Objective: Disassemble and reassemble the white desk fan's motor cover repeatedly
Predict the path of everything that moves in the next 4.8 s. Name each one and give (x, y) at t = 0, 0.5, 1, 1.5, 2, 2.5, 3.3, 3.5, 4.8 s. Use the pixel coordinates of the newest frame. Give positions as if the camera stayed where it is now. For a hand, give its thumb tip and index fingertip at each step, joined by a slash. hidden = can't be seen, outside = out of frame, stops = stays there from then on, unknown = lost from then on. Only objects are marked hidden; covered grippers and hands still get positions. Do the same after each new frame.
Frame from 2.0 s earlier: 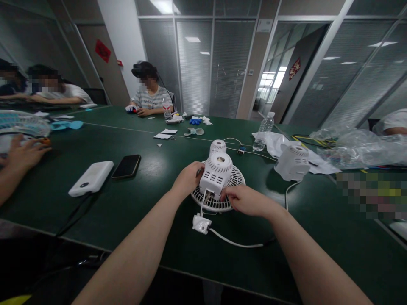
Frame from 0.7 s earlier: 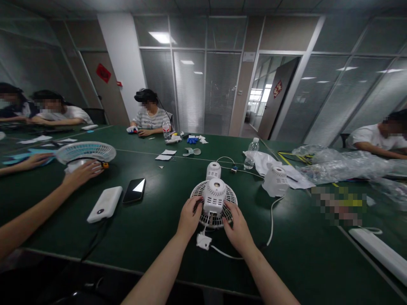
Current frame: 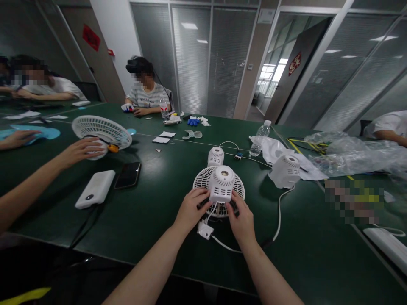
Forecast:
white desk fan with grille and motor: (219, 193) (218, 192) (218, 192) (220, 195) (219, 195) (218, 195) (217, 195) (218, 196) (312, 228)
white vented motor cover: (222, 184) (223, 184) (223, 183) (227, 183) (225, 184) (223, 185) (224, 185) (226, 187) (332, 223)
left hand: (211, 201)/(213, 193) (208, 199)/(212, 194) (205, 196)/(207, 186) (214, 196)/(211, 178) (215, 196)/(215, 175) (210, 191)/(210, 174) (195, 171)/(196, 169) (190, 170)/(192, 168) (195, 173)/(196, 171)
right hand: (228, 204)/(228, 192) (229, 205)/(234, 190) (221, 206)/(237, 188) (226, 201)/(237, 187) (225, 202)/(237, 188) (229, 205)/(234, 195) (220, 205)/(237, 191) (223, 208)/(238, 193) (327, 238)/(363, 233)

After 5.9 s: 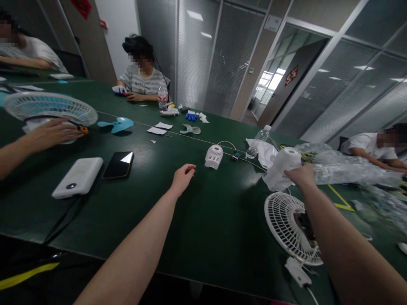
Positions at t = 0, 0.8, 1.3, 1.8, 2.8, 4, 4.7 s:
white desk fan with grille and motor: (298, 228) (298, 228) (249, 214) (211, 195) (212, 191) (216, 195) (216, 194)
white vented motor cover: (214, 157) (214, 157) (214, 157) (214, 157) (233, 150) (220, 173) (220, 179)
left hand: (193, 170)/(196, 167) (195, 171)/(198, 168) (198, 173)/(200, 170) (197, 170)/(200, 166) (199, 171)/(200, 162) (210, 175)/(210, 161) (214, 188)/(213, 165)
right hand: (285, 167)/(302, 163) (327, 243)/(327, 224) (258, 230)/(265, 213) (230, 189)/(228, 182) (233, 158)/(243, 147) (226, 188)/(234, 170) (225, 194)/(236, 172)

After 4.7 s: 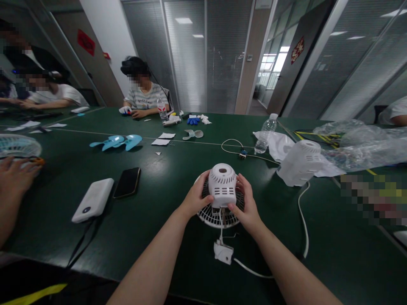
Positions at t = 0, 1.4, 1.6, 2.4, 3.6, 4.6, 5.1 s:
white desk fan with grille and motor: (220, 202) (220, 206) (220, 207) (223, 195) (225, 194) (225, 191) (226, 191)
white vented motor cover: (223, 185) (225, 190) (224, 193) (228, 182) (227, 183) (227, 180) (228, 180)
left hand: (214, 198)/(213, 171) (217, 207)/(214, 170) (217, 210)/(216, 171) (221, 203)/(215, 173) (219, 204)/(215, 174) (218, 200)/(214, 174) (220, 199)/(215, 173)
right hand: (228, 203)/(239, 175) (227, 212)/(239, 175) (226, 216)/(237, 176) (229, 203)/(243, 171) (231, 207)/(239, 173) (235, 201)/(238, 175) (235, 198)/(237, 175)

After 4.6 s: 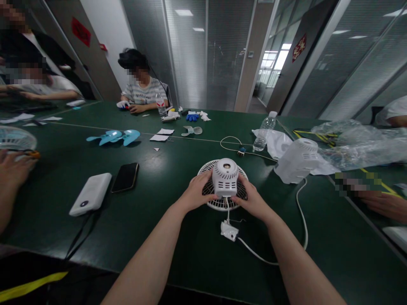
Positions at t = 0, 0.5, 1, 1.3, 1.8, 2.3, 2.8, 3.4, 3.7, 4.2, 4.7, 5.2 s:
white desk fan with grille and motor: (223, 186) (224, 186) (223, 186) (224, 186) (224, 187) (224, 186) (224, 187) (223, 189) (220, 194) (219, 194) (223, 186) (223, 186)
white vented motor cover: (225, 176) (226, 176) (226, 176) (224, 177) (225, 176) (229, 177) (233, 174) (230, 175) (227, 179) (227, 180) (230, 177) (220, 177)
left hand: (216, 195)/(213, 170) (217, 194)/(214, 169) (218, 196)/(213, 168) (215, 192)/(214, 171) (217, 191)/(213, 173) (213, 186)/(213, 177) (213, 185)/(214, 182) (215, 186)/(213, 174) (216, 192)/(214, 173) (215, 192)/(214, 173) (215, 187)/(214, 185) (206, 181)/(211, 173)

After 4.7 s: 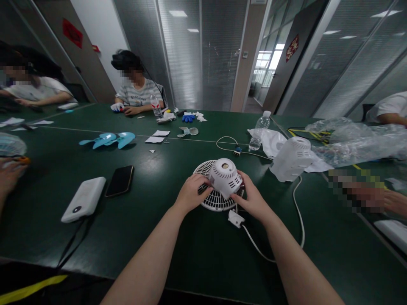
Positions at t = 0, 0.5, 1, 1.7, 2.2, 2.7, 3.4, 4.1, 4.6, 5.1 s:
white desk fan with grille and motor: (218, 186) (218, 187) (217, 186) (217, 187) (216, 188) (213, 188) (305, 223) (311, 225) stops
white vented motor cover: (299, 152) (299, 152) (299, 152) (299, 152) (299, 152) (299, 152) (299, 152) (299, 152) (299, 152) (276, 149)
white vented motor cover: (225, 177) (215, 177) (220, 178) (224, 175) (221, 177) (222, 180) (338, 225) (360, 183) (305, 136) (280, 140)
stack of white motor covers: (286, 165) (286, 165) (286, 165) (286, 165) (286, 165) (286, 165) (286, 165) (286, 165) (286, 165) (267, 165)
left hand: (210, 188)/(210, 185) (202, 181)/(206, 174) (199, 181)/(205, 175) (207, 183)/(208, 173) (207, 186)/(206, 173) (185, 170)/(185, 164) (190, 173)/(190, 169) stops
right hand: (235, 195)/(236, 172) (232, 205)/(224, 194) (240, 194)/(235, 188) (226, 193)/(236, 169) (224, 195)/(237, 167) (224, 195)/(234, 172) (323, 239)/(352, 228) (350, 196)/(393, 179) (302, 143)/(327, 132) (274, 153)/(293, 140)

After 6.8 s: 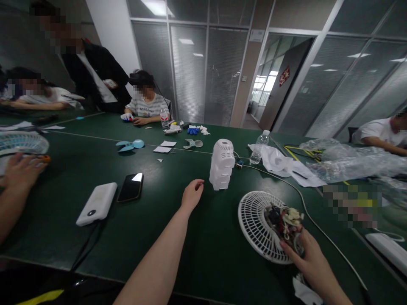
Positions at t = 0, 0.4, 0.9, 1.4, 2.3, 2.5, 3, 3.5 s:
white desk fan with grille and motor: (272, 226) (225, 216) (219, 208) (217, 205) (218, 205) (219, 205) (220, 204) (223, 203)
white vented motor cover: (223, 150) (223, 150) (223, 150) (223, 150) (224, 140) (229, 139) (238, 179) (236, 179)
left hand: (202, 185)/(204, 181) (204, 185)/(206, 184) (198, 182)/(200, 180) (205, 188)/(206, 180) (205, 187)/(207, 178) (206, 186)/(208, 179) (207, 186)/(209, 178) (215, 188)/(218, 176)
right hand: (283, 240)/(289, 226) (225, 232)/(237, 212) (221, 222)/(229, 202) (238, 197)/(237, 184) (224, 145)/(232, 134) (232, 144)/(242, 134) (251, 178)/(249, 173) (247, 182)/(249, 175)

